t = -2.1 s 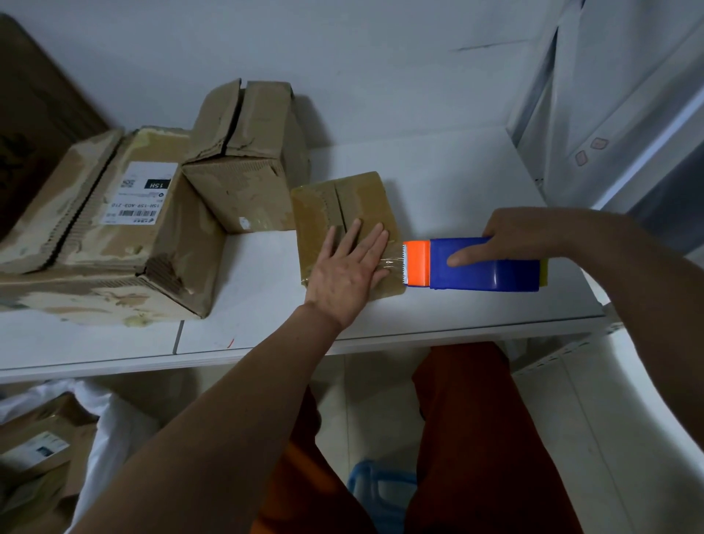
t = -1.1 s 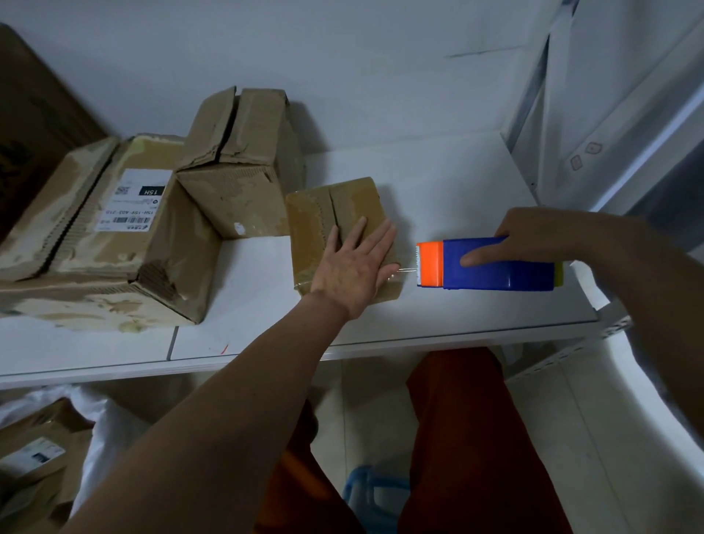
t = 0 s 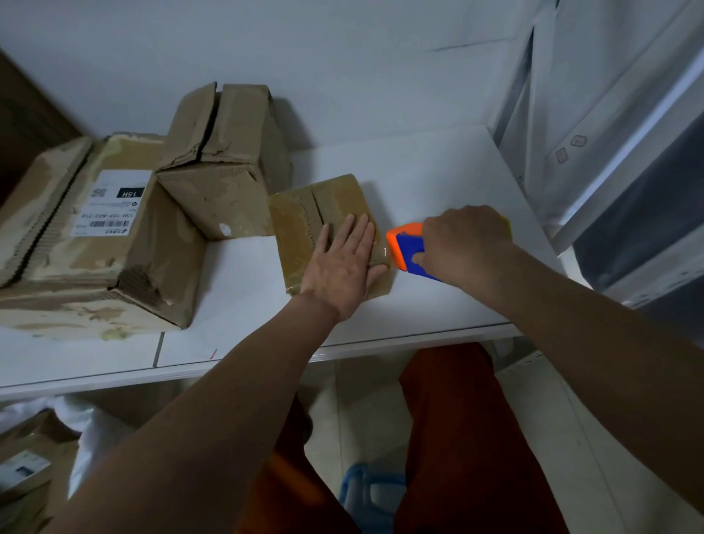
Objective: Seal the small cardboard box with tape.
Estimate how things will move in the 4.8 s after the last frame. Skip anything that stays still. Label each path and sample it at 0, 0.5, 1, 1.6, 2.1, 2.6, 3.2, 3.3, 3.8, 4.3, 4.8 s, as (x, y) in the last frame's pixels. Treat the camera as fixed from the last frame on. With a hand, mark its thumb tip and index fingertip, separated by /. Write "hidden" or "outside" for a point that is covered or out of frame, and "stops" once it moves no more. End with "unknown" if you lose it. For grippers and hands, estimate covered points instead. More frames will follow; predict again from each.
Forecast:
blue and orange tape dispenser: (440, 249) (467, 250) (458, 255) stops
left hand: (383, 261)/(371, 220) (382, 261)/(372, 221) (381, 260)/(372, 221) (374, 260)/(374, 220) (357, 275)/(341, 243) (308, 287)/(309, 268) (322, 294)/(310, 274) (325, 288)/(309, 274) (317, 311)/(285, 242) (301, 291)/(253, 243) (300, 270)/(266, 260)
right hand: (422, 241)/(434, 237) (444, 253)/(464, 263) (398, 277)/(394, 255) (376, 233)/(366, 231) (361, 262)/(360, 236) (389, 267)/(376, 247) (333, 285)/(337, 250) (324, 282)/(326, 237) (356, 283)/(336, 239) (345, 272)/(331, 244) (345, 273)/(333, 244)

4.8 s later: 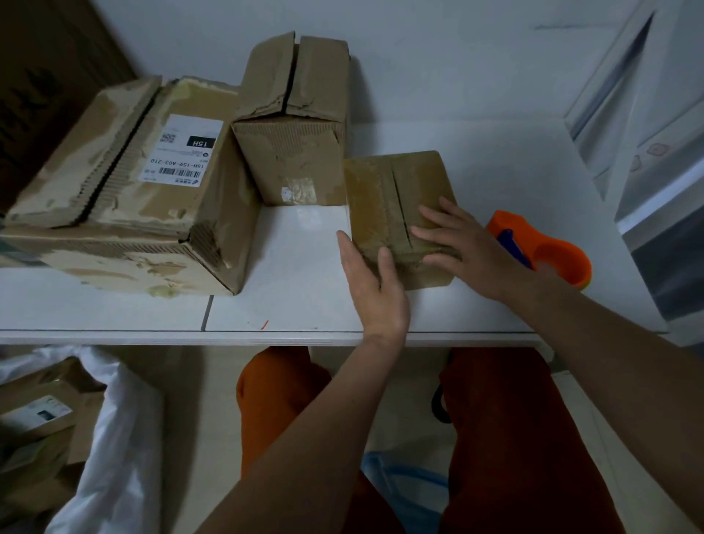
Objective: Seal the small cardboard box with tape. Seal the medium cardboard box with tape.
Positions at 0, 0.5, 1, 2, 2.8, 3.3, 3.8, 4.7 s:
small cardboard box: (401, 218) (403, 216) (400, 211) (500, 120) (562, 121) (558, 108) stops
medium cardboard box: (294, 120) (294, 120) (294, 120) (294, 120) (294, 120) (294, 120) (294, 120) (341, 145)
left hand: (380, 248)/(340, 233) (406, 249)/(389, 221) (403, 249)/(390, 227) (459, 166)/(443, 132) (513, 156)/(519, 125) (491, 181)/(481, 153) (286, 173)/(284, 162) (338, 183)/(310, 128)
right hand: (423, 258)/(412, 225) (433, 258)/(445, 200) (446, 219)/(465, 195) (566, 150)/(551, 148) (605, 141)/(606, 133) (572, 151)/(577, 122) (357, 180)/(360, 149) (365, 127)/(384, 113)

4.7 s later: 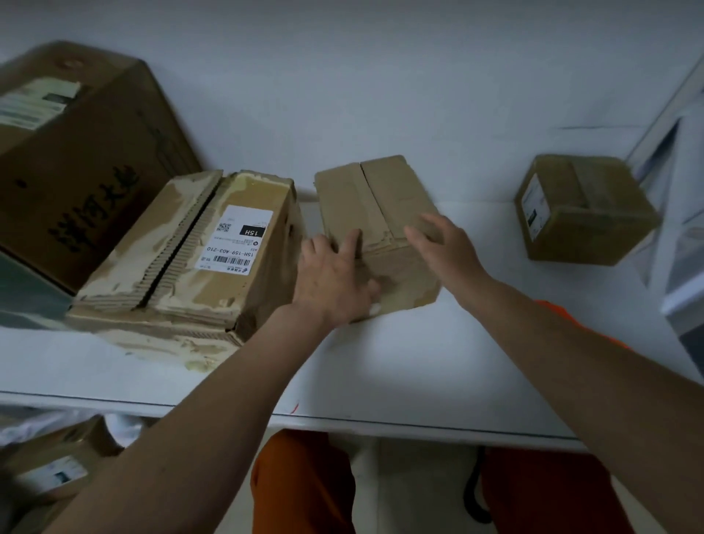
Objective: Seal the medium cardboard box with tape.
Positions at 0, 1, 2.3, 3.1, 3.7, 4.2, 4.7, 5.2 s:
medium cardboard box: (380, 235) (446, 332) (484, 356) stops
blue and orange tape dispenser: (572, 320) (572, 320) (636, 256) (549, 299) (510, 301) (518, 287) (505, 291) (501, 292)
left hand: (378, 277)/(353, 224) (533, 395)/(527, 298) (593, 307)/(520, 243) (536, 255)/(535, 268) (407, 290)/(418, 300) (358, 270)/(369, 287) (353, 279)/(365, 291) (370, 299)/(377, 337)
right hand: (406, 226)/(422, 210) (512, 295)/(523, 251) (664, 306)/(692, 327) (607, 320)/(574, 317) (516, 296)/(518, 308) (506, 278)/(528, 288) (476, 280)/(508, 288) (467, 284)/(503, 288)

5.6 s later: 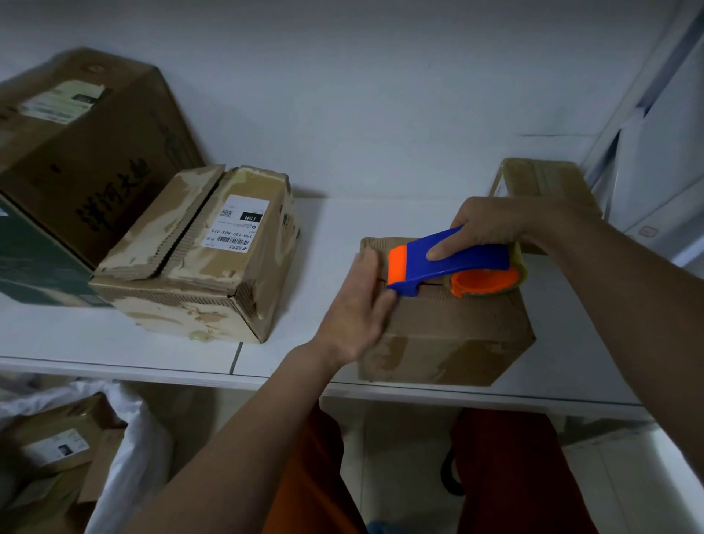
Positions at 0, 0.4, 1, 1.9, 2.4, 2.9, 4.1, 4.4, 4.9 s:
medium cardboard box: (442, 313) (443, 313) (442, 313) (442, 308) (419, 302) (395, 286) (408, 282) (413, 281) (406, 282)
blue and orange tape dispenser: (455, 264) (463, 264) (500, 266) (582, 269) (557, 271) (526, 285) (608, 342) (590, 346) (581, 363)
left hand: (395, 285)/(377, 250) (423, 341)/(378, 253) (452, 354)/(414, 259) (475, 343)/(426, 258) (515, 337)/(444, 254) (462, 325)/(442, 254) (462, 324)/(471, 260) (479, 315)/(472, 259) (482, 285)/(466, 244)
right hand: (423, 254)/(461, 255) (432, 257)/(462, 260) (464, 260)/(507, 255) (570, 261)/(575, 261) (532, 260)/(568, 267) (505, 271)/(534, 287) (603, 335)/(610, 349) (571, 332)/(596, 351) (538, 352)/(562, 342)

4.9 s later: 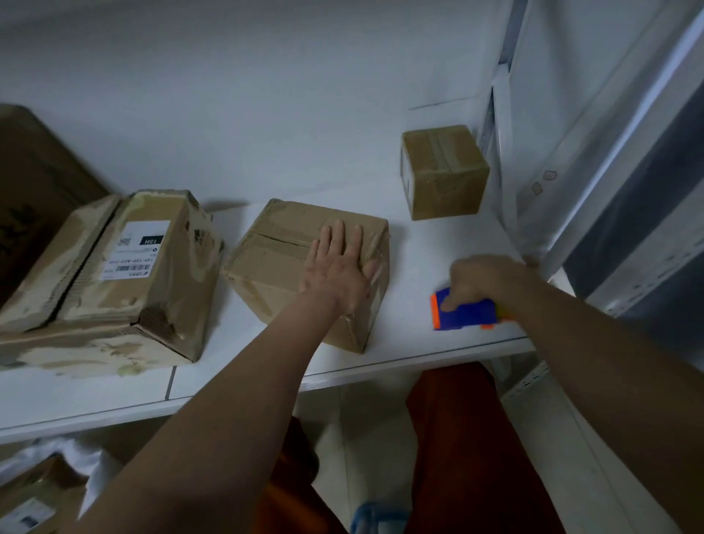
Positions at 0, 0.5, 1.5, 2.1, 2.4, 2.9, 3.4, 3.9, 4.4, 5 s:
medium cardboard box: (309, 271) (309, 269) (304, 274) (315, 283) (315, 290) stops
blue and orange tape dispenser: (473, 308) (439, 280) (426, 283) stops
left hand: (374, 258)/(355, 222) (378, 265)/(354, 219) (372, 293)/(353, 231) (374, 290)/(324, 243) (310, 299)/(283, 252) (336, 309)/(300, 251) (295, 327)/(252, 271) (323, 313)/(289, 250) (324, 320)/(270, 252) (340, 307)/(280, 248)
right hand: (436, 307)/(459, 293) (425, 279)/(435, 297) (360, 243)/(373, 228) (377, 244)/(361, 204) (295, 293)/(298, 273) (333, 278)/(335, 275) (320, 286)/(324, 270) (286, 281)/(284, 243) (344, 265)/(351, 231) (339, 269)/(343, 242)

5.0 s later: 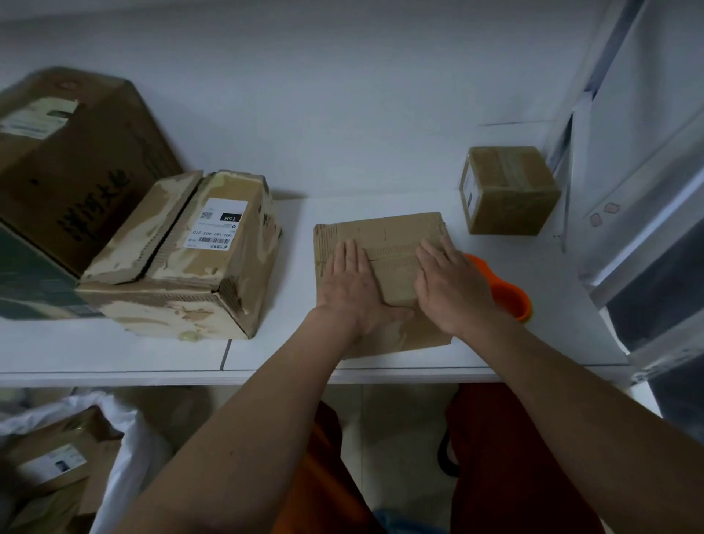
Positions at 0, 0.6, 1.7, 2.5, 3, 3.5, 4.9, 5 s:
medium cardboard box: (387, 284) (378, 287) (382, 276) (378, 267) stops
blue and orange tape dispenser: (503, 293) (503, 293) (503, 293) (498, 298) (487, 277) (496, 282) (399, 314) (404, 318)
left hand: (414, 305)/(359, 241) (373, 322)/(331, 234) (418, 310)/(409, 257) (444, 292)/(448, 257) (468, 286)/(453, 231) (455, 277)/(463, 263) (328, 288)/(338, 304) (315, 285)/(322, 298)
right hand: (417, 268)/(420, 244) (427, 271)/(435, 269) (432, 273)/(439, 282) (468, 311)/(485, 279) (490, 313)/(499, 320) (503, 315)/(501, 307) (401, 304)/(402, 312) (402, 304)/(411, 315)

